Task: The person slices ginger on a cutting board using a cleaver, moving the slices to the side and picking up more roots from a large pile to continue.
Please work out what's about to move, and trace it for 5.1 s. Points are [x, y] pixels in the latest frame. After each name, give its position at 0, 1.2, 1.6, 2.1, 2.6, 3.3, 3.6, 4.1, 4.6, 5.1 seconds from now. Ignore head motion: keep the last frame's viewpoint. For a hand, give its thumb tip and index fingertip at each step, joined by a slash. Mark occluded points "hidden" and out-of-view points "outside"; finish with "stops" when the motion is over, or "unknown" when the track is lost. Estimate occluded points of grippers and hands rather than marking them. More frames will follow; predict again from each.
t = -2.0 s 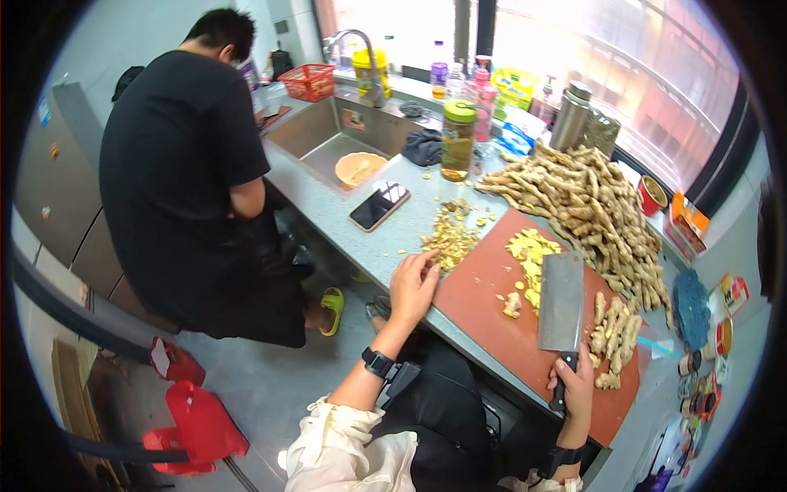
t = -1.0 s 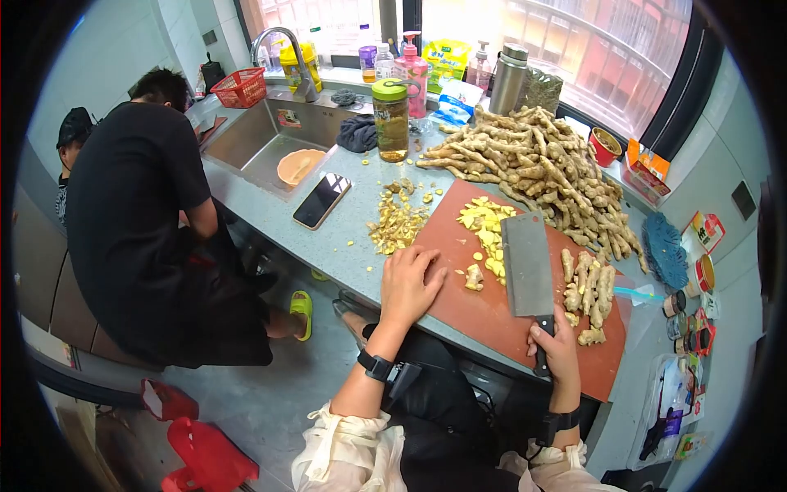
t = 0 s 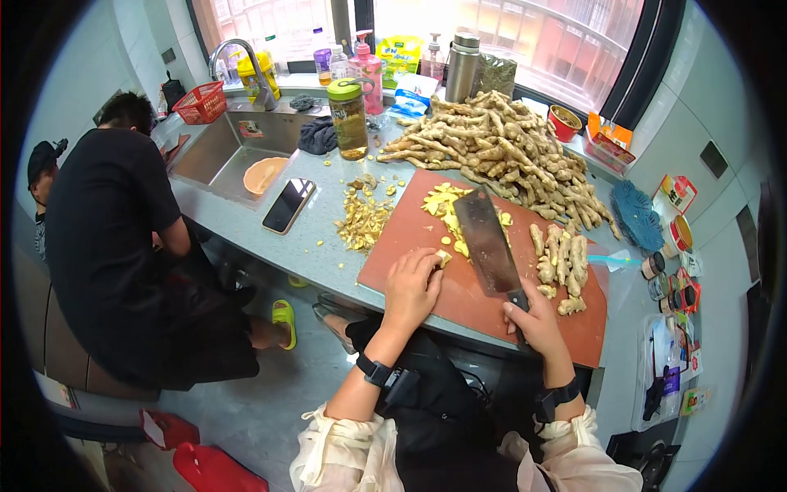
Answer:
steel cleaver with black handle: [488, 251] [454, 244] [440, 238] [449, 248] [455, 249] [455, 246] [440, 240] [457, 241] [436, 234] [443, 242]
right hand: [505, 306]/[505, 279] [490, 292]/[489, 264] [474, 279]/[485, 265] [484, 290]/[496, 278] [487, 290]/[493, 272] [493, 293]/[495, 272] [475, 284]/[485, 270] [490, 288]/[497, 270] [470, 279]/[477, 263] [475, 284]/[485, 273]

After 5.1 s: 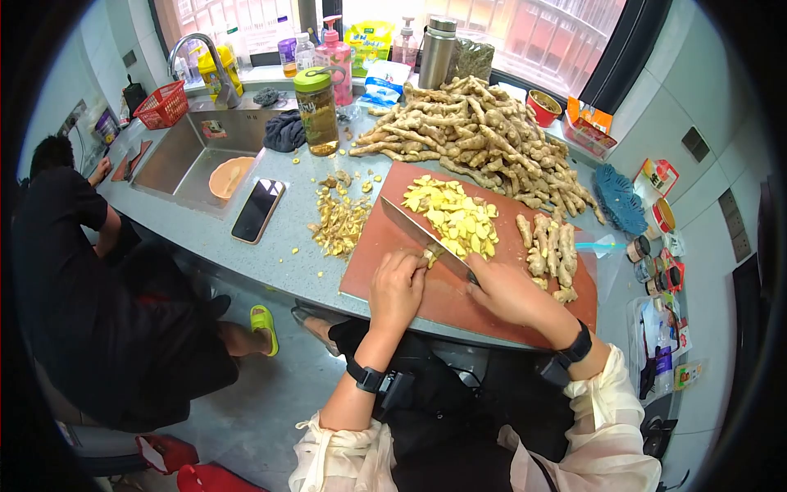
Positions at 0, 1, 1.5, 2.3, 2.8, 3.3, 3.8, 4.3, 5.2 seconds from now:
steel cleaver with black handle: [430, 242] [440, 245] [427, 246] [409, 229] [439, 248] [434, 244] [475, 242] stops
right hand: [468, 286]/[478, 273] [480, 291]/[486, 272] [472, 292]/[481, 278] [450, 275]/[458, 260] [479, 291]/[484, 270] [475, 285]/[475, 264] [494, 291]/[490, 273] [493, 291]/[489, 270] [493, 289]/[492, 266]

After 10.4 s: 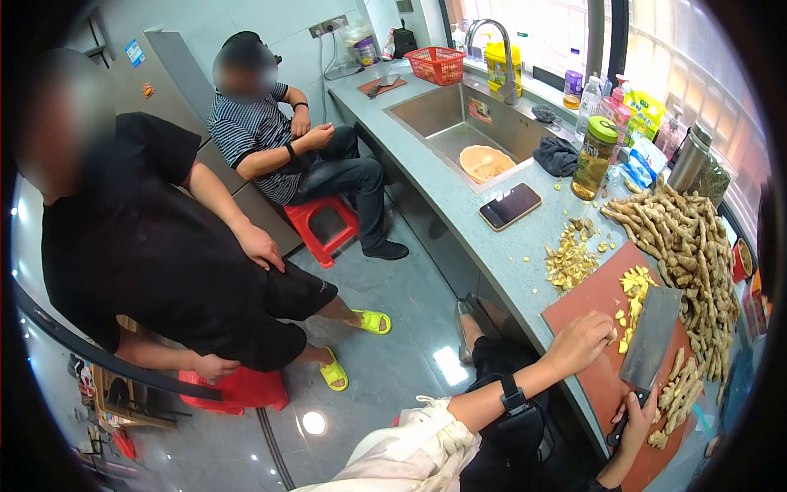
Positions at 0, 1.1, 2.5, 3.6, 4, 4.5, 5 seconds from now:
left hand: [606, 339]/[605, 337] [608, 339]/[611, 332] [549, 273]/[530, 241] [614, 328]/[617, 298] stops
right hand: [632, 393]/[647, 372] [630, 393]/[636, 381] stops

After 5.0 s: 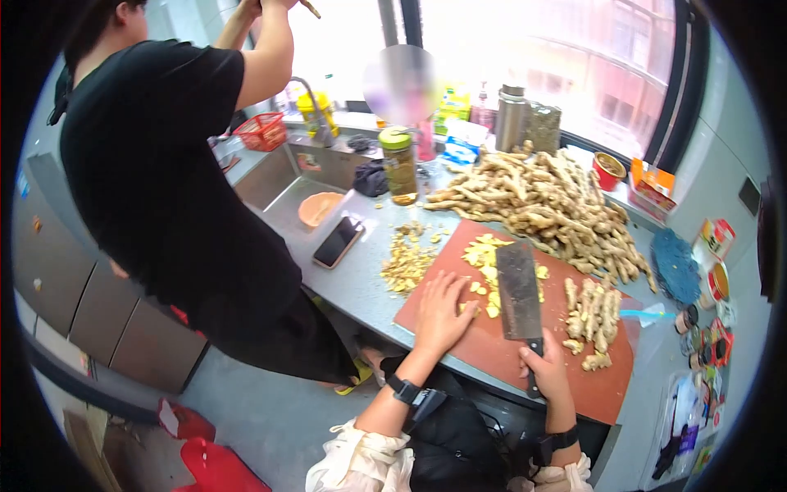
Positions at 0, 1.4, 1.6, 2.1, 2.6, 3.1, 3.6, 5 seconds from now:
steel cleaver with black handle: [520, 299] [519, 299] [519, 299] [522, 299] [502, 302] [490, 297] stops
left hand: [474, 303]/[463, 279] [474, 304]/[461, 279] [475, 305]/[463, 280] [465, 307]/[464, 302] stops

